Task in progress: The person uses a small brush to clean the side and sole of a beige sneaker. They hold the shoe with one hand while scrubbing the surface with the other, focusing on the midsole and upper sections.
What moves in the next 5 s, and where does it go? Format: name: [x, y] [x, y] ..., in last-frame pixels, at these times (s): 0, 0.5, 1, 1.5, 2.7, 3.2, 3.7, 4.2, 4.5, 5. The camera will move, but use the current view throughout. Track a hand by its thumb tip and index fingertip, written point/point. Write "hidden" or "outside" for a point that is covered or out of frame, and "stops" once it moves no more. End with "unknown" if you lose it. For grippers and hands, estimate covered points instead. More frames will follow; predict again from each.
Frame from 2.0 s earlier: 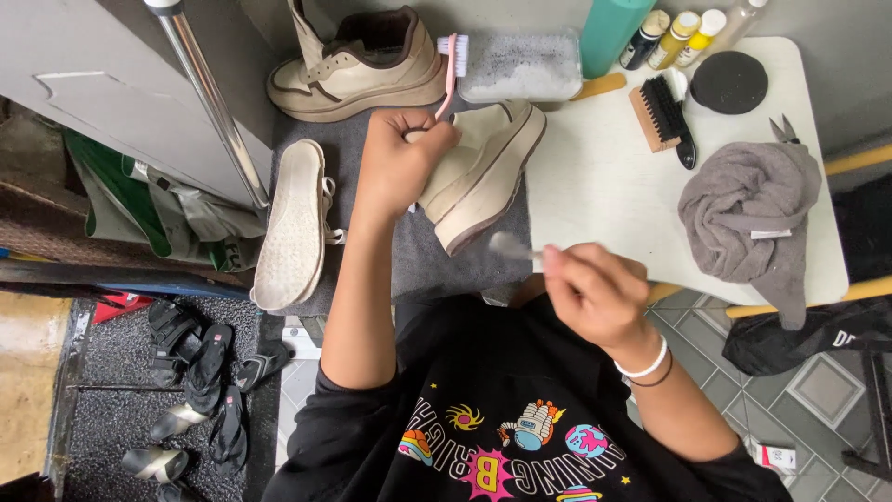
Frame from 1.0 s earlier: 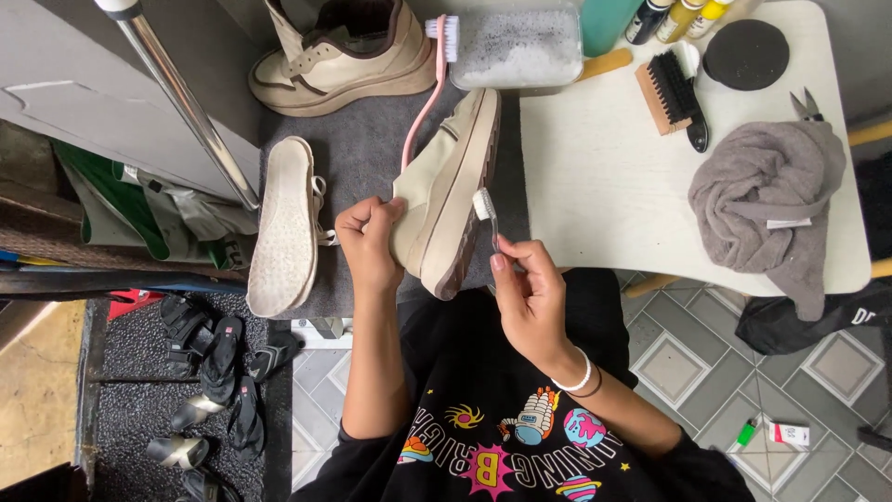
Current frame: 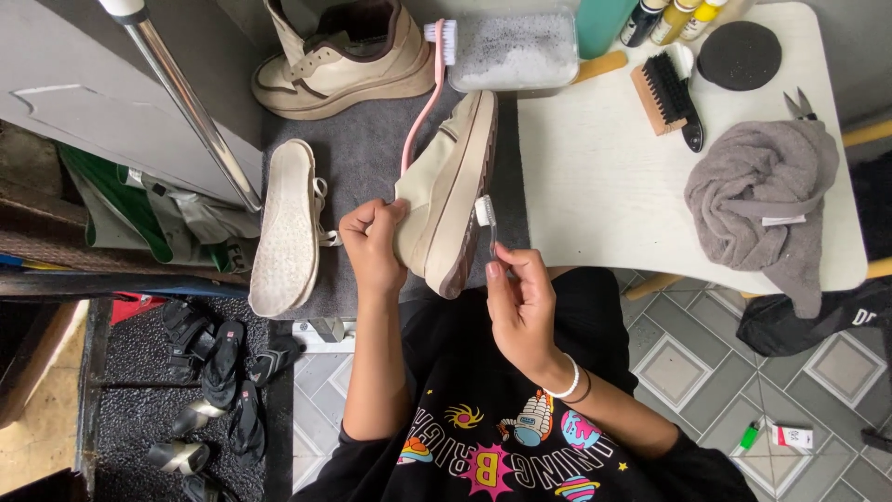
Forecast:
small toothbrush with white bristles: [493, 247] [484, 267] [504, 232] [590, 90] [574, 51] [547, 43] [528, 184] [508, 256] [511, 232] [493, 276]
left hand: [397, 204]/[384, 238] [397, 202]/[382, 236] [398, 207]/[385, 241] [399, 225]/[385, 257] [399, 231]/[389, 266] [400, 227]/[395, 265] [401, 227]/[391, 264] [401, 231]/[390, 272] stops
right hand: [494, 271]/[489, 263] [485, 285]/[480, 282] [512, 250]/[511, 253] [595, 105]/[593, 89] [587, 64]/[574, 57] [554, 45]/[553, 61] [546, 196]/[524, 180] [522, 259]/[513, 264] [528, 240]/[519, 245] [513, 279]/[502, 281]

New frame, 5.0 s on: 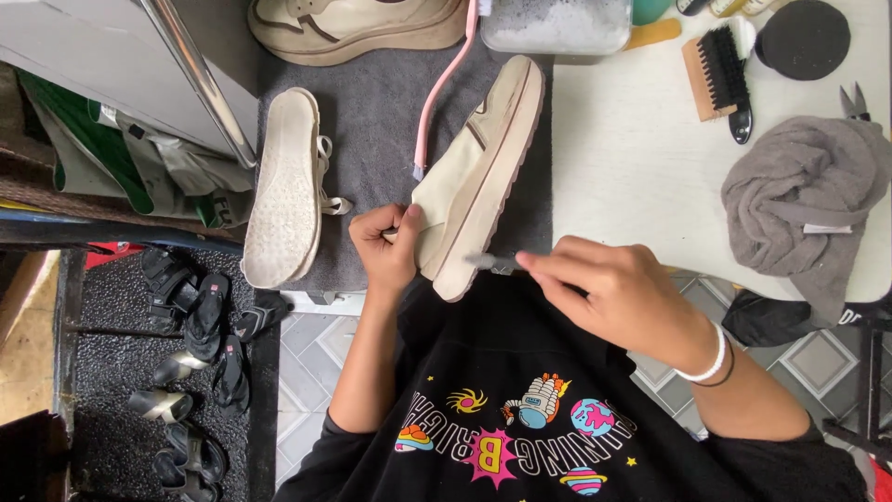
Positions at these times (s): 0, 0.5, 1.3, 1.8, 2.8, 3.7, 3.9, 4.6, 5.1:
small toothbrush with white bristles: [520, 265] [513, 246] [531, 222] [529, 236] [531, 214] [531, 217] [533, 218] [556, 200] [548, 213]
right hand: [542, 270]/[529, 271] [534, 253]/[524, 257] [548, 232]/[540, 242] [546, 243]/[538, 256] [552, 226]/[535, 224] [552, 221]/[534, 231] [554, 227]/[539, 237] [576, 213]/[566, 222] [561, 223]/[555, 237]

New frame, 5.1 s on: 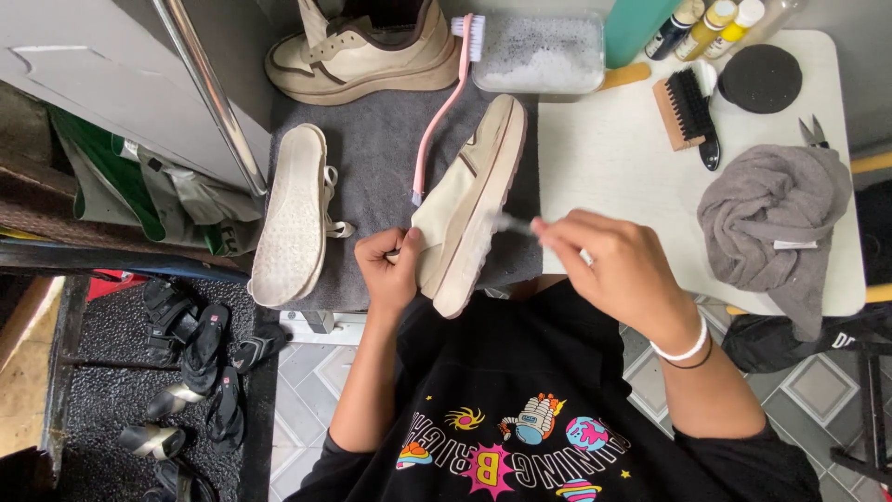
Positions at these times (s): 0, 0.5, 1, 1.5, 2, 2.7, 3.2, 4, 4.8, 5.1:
small toothbrush with white bristles: [535, 230] [530, 239] [520, 237] [502, 275] [503, 262] [508, 261] [508, 249] [528, 205] [539, 210] [533, 222]
right hand: [547, 239]/[542, 251] [545, 250]/[536, 260] [534, 250]/[526, 256] [516, 273]/[507, 283] [523, 263]/[508, 265] [525, 266]/[514, 272] [527, 252]/[516, 255] [540, 225]/[529, 226] [556, 221]/[549, 229] [545, 227]/[540, 235]

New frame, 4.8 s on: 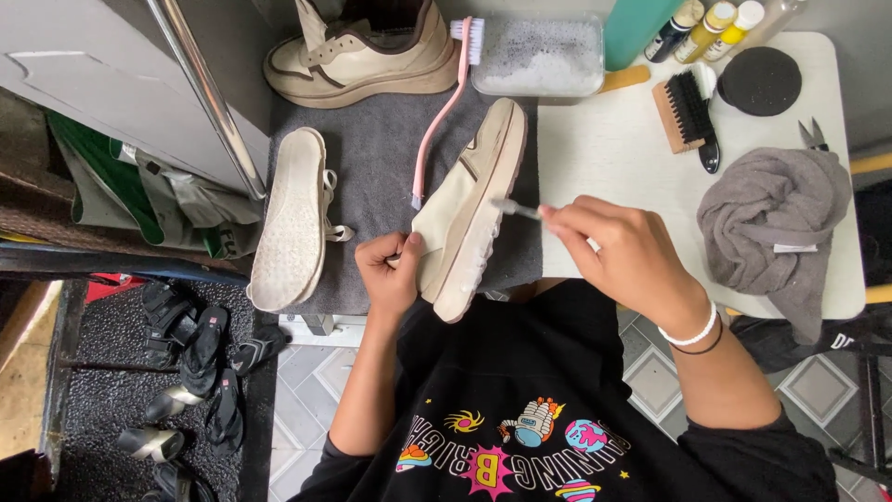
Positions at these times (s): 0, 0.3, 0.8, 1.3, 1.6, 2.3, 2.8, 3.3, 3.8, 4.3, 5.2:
small toothbrush with white bristles: [539, 215] [533, 227] [522, 227] [521, 233] [535, 219] [518, 252] [529, 222] [512, 244] [499, 276] [514, 252] [514, 249]
right hand: [556, 226]/[550, 234] [546, 233]/[540, 240] [538, 234]/[526, 238] [538, 239]/[529, 242] [551, 230]/[542, 237] [539, 260]/[529, 268] [545, 231]/[536, 237] [541, 248]/[516, 249] [519, 276]/[507, 281] [534, 259]/[524, 269] [533, 257]/[519, 265]

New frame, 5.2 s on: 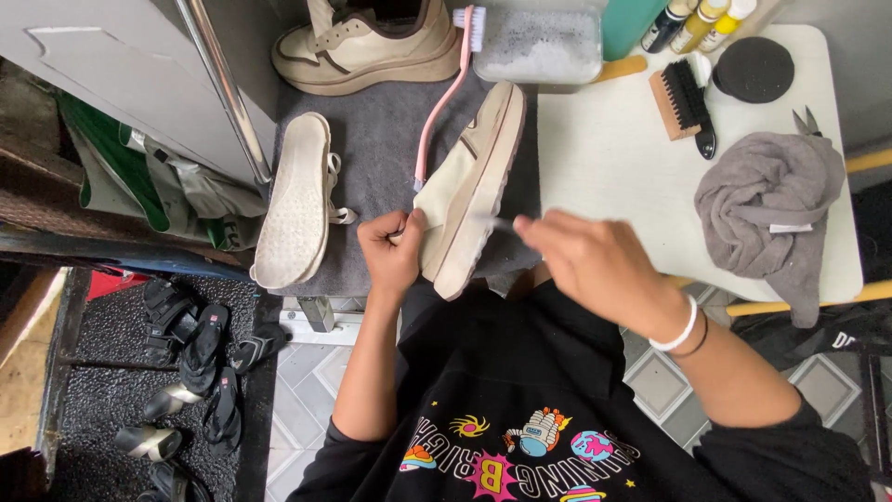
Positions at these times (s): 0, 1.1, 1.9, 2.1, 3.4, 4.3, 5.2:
beige sneaker: [470, 188] [472, 189] [485, 191] [487, 188] [487, 188] [488, 187] [473, 191]
small toothbrush with white bristles: [516, 226] [526, 218] [523, 256] [523, 262] [522, 243] stops
left hand: [417, 211]/[403, 252] [417, 211]/[401, 252] [431, 208]/[409, 250] [434, 207]/[413, 251] [441, 208]/[413, 253] [443, 206]/[412, 252] [428, 216]/[410, 262]
right hand: [535, 233]/[521, 243] [542, 227]/[530, 231] [543, 253]/[537, 257] [540, 269]/[532, 273] [541, 248]/[534, 257] [538, 251]/[532, 260] [527, 260]/[518, 252]

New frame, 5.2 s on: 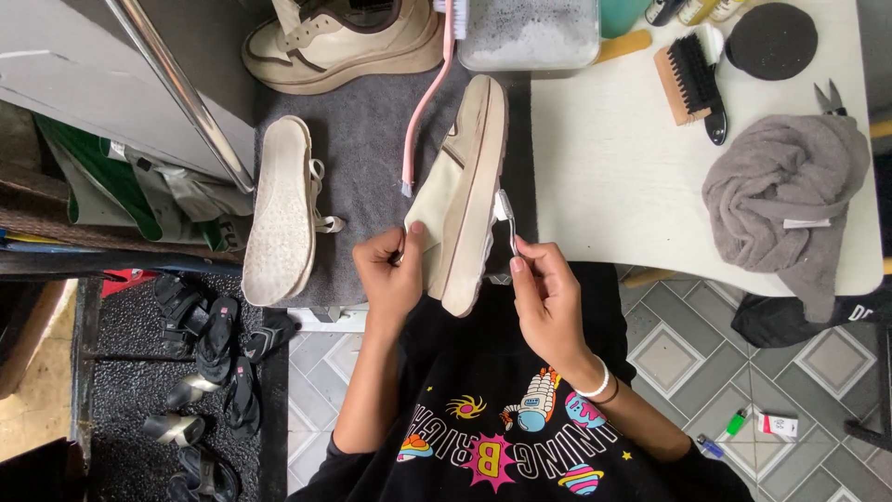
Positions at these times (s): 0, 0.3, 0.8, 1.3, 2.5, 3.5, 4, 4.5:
beige sneaker: [461, 194] [460, 194] [463, 193] [476, 192] stops
small toothbrush with white bristles: [513, 240] [519, 249] [517, 263] [514, 281] [525, 287] [538, 253] [519, 295] [576, 191]
left hand: [415, 223]/[399, 273] [414, 223]/[399, 273] [417, 224]/[403, 276] [428, 223]/[412, 276] [437, 224]/[423, 278] [437, 216]/[419, 272] [435, 212]/[412, 268] [432, 218]/[408, 268]
right hand: [520, 265]/[511, 256] [523, 275]/[513, 264] [521, 290]/[512, 279] [520, 308]/[510, 298] [529, 317]/[525, 308] [547, 269]/[540, 261] [530, 310]/[521, 308] [588, 207]/[577, 197]

